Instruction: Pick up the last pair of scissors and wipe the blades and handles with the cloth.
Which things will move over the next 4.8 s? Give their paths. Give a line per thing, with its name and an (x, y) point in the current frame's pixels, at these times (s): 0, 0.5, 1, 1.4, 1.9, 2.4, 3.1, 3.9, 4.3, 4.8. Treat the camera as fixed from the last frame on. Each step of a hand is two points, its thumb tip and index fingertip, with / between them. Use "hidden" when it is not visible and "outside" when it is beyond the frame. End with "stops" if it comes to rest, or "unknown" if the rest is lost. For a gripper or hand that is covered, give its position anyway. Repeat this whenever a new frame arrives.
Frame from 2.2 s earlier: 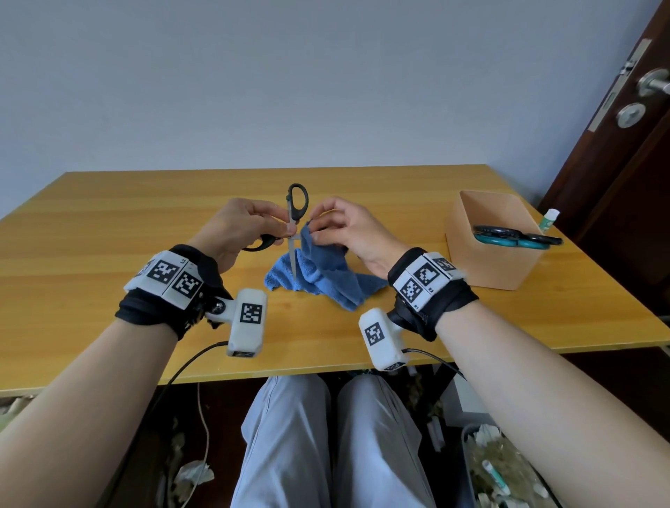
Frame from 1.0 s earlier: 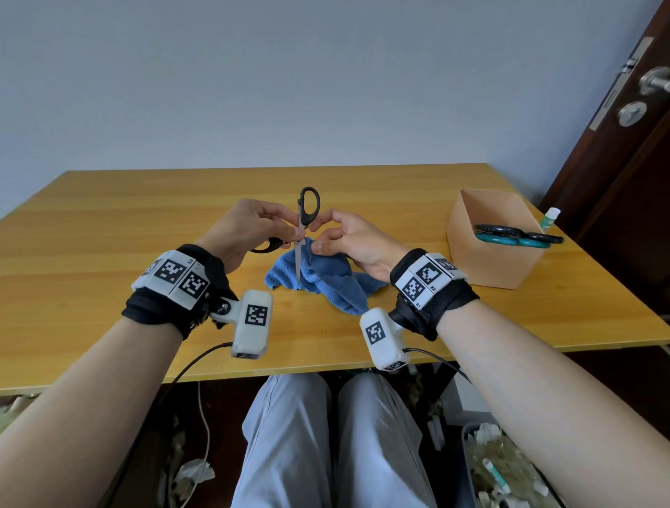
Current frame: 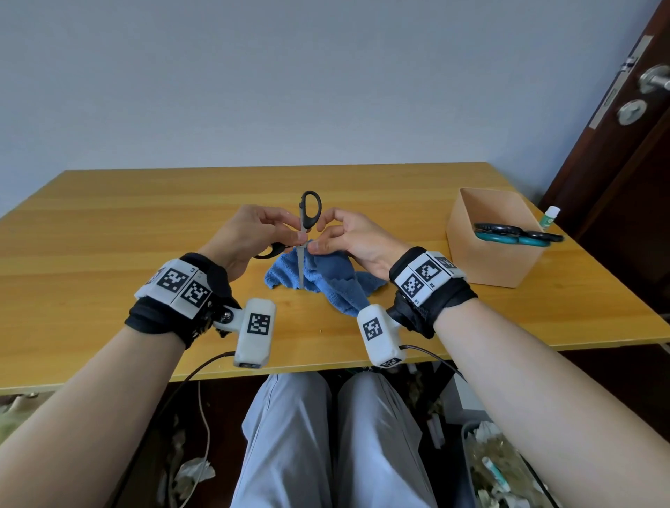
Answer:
black-handled scissors: (303, 238) (307, 242) (301, 246) (301, 245) (299, 238) (295, 240) (274, 232) (293, 231) (297, 231) (290, 236)
blue cloth: (326, 275) (328, 279) (325, 282) (325, 279) (325, 276) (322, 279) (326, 271) (333, 263) (324, 279) (325, 282)
left hand: (304, 239)/(302, 231) (306, 243)/(306, 237) (303, 248)/(301, 239) (304, 248)/(303, 238) (302, 239)/(302, 231) (296, 240)/(295, 231) (275, 229)/(275, 225) (294, 233)/(292, 227) (299, 235)/(297, 230) (294, 237)/(289, 232)
right hand: (308, 249)/(316, 230) (310, 253)/(321, 235) (314, 258)/(328, 239) (311, 258)/(323, 237) (313, 248)/(329, 228) (313, 252)/(332, 232) (367, 272)/(354, 263) (322, 222)/(320, 225) (300, 249)/(315, 236) (302, 251)/(322, 237)

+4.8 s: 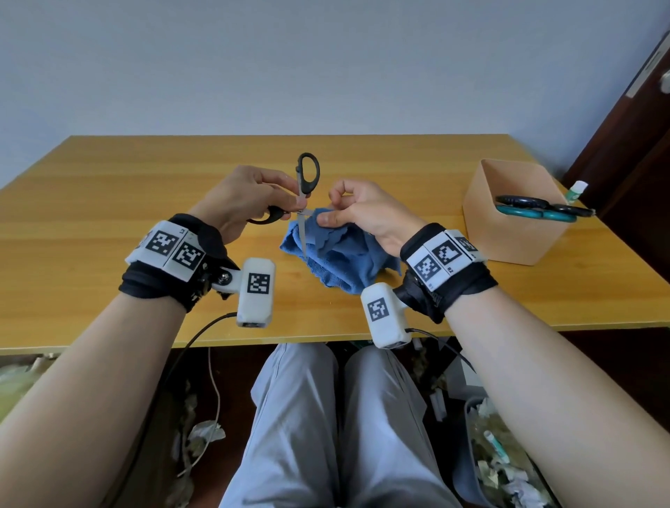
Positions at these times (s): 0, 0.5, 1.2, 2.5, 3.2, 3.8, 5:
black-handled scissors: (301, 205) (299, 204) (290, 193) (307, 205) (309, 201) (299, 180) (312, 193)
blue cloth: (337, 253) (335, 253) (324, 242) (328, 251) (334, 255) (337, 239) (327, 239)
left hand: (305, 206)/(300, 201) (302, 205)/(301, 200) (295, 190)/(284, 191) (311, 201)/(300, 202) (309, 199)/(300, 199) (309, 186)/(299, 186) (311, 189)/(303, 191)
right hand: (314, 221)/(335, 206) (321, 220)/(341, 206) (323, 196)/(322, 189) (312, 220)/(329, 209) (333, 229)/(354, 216) (333, 186)/(324, 175) (351, 201)/(345, 192)

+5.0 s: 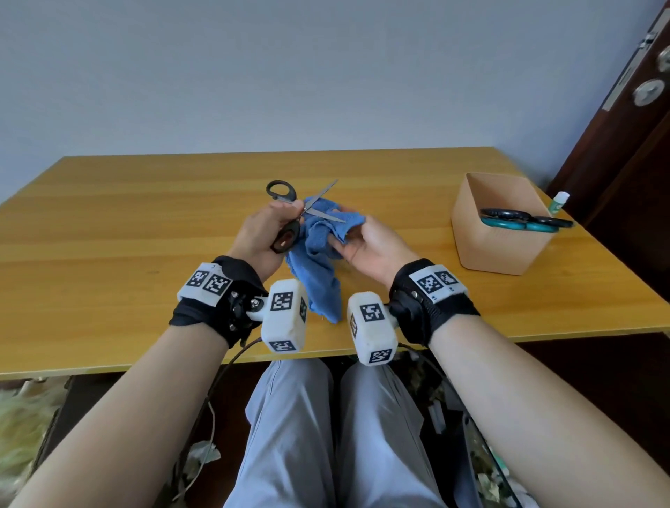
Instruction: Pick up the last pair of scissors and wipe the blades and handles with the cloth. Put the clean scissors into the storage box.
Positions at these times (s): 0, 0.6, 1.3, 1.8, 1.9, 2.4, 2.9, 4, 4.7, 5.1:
black-handled scissors: (301, 209) (294, 222) (300, 227) (269, 205) (254, 199) (265, 207) (300, 199) (360, 190) (510, 196) (510, 204)
blue cloth: (317, 255) (323, 261) (323, 268) (337, 255) (336, 267) (341, 275) (467, 241) stops
left hand: (301, 206)/(293, 208) (293, 216)/(283, 217) (301, 226)/(292, 220) (265, 202)/(258, 202) (250, 195)/(244, 195) (264, 199)/(264, 195) (297, 195)/(295, 193) (343, 205)/(341, 197) (499, 183)/(491, 190) (506, 187)/(499, 195)
right hand: (340, 217)/(334, 208) (345, 212)/(340, 207) (317, 237)/(325, 220) (350, 211)/(355, 205) (335, 214)/(333, 225) (355, 258)/(340, 257) (337, 199)/(335, 219) (378, 208)/(379, 201) (541, 180)/(530, 190) (541, 188)/(527, 206)

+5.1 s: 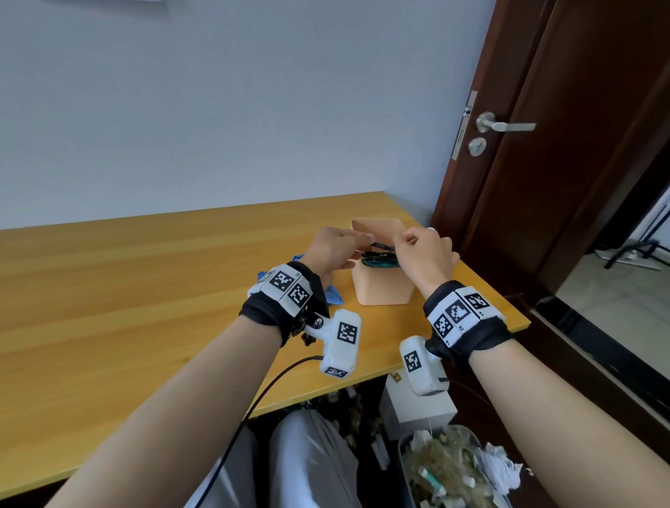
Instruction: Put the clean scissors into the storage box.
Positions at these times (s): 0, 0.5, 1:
blue cloth: (329, 293) (329, 293) (312, 290)
left hand: (371, 234)/(370, 240) (320, 257)/(331, 250) (311, 281)/(315, 284)
right hand: (400, 231)/(395, 246) (378, 243)/(383, 248) (325, 246)/(319, 253)

